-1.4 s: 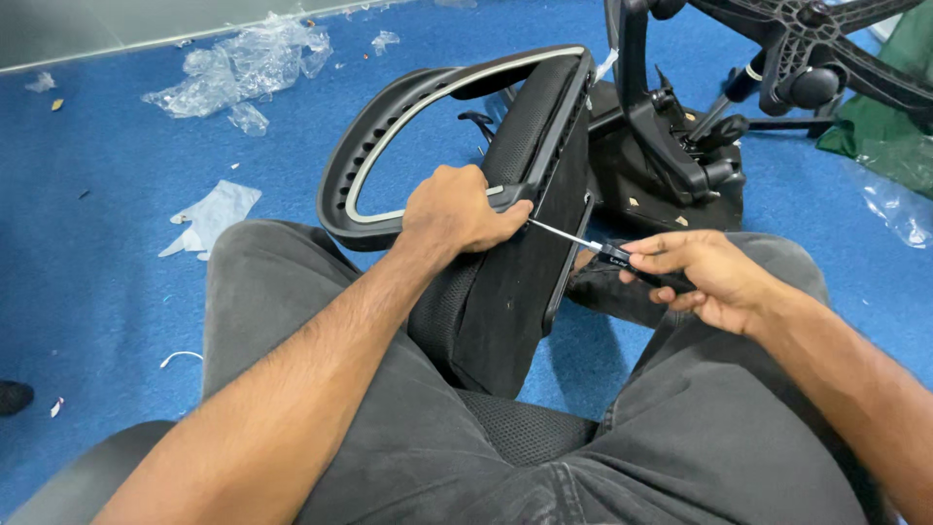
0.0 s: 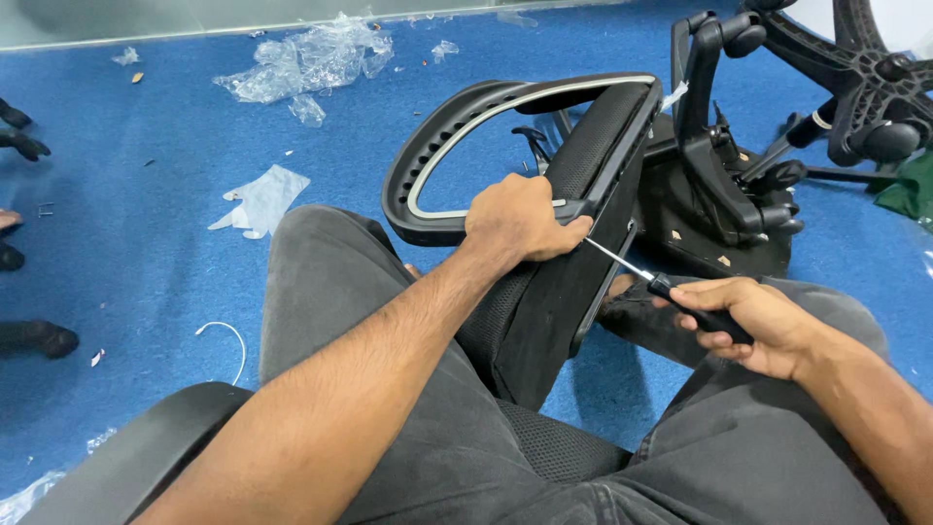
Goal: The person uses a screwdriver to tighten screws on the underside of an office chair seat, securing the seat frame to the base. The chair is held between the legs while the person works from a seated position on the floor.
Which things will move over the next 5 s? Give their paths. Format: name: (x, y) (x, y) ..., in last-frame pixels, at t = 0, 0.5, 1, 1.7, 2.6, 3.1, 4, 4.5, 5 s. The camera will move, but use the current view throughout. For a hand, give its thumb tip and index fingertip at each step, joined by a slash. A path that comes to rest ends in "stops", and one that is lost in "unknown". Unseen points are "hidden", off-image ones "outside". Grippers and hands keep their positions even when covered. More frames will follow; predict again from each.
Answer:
black-handled screwdriver: (662, 287) (659, 280) (686, 281) (683, 296) (805, 297) (672, 256) (689, 284) stops
black chair seat with loop armrest: (569, 251) (569, 250) (588, 253) (589, 255) (615, 248) (629, 254) (626, 247) (638, 250) (638, 250)
left hand: (586, 225)/(535, 211) (582, 225)/(536, 215) (613, 228)/(564, 211) (609, 225)/(556, 213) (661, 269)/(611, 242) (627, 287)/(601, 248) (626, 192)/(633, 181) (616, 114)/(628, 117) (614, 111)/(623, 114)
right hand: (678, 288)/(660, 305) (669, 284)/(664, 293) (698, 293)/(696, 286) (693, 289)/(671, 317) (826, 297)/(827, 336) (664, 283)/(676, 276) (651, 224)/(661, 211) (728, 130)/(710, 130) (737, 130)/(718, 131)

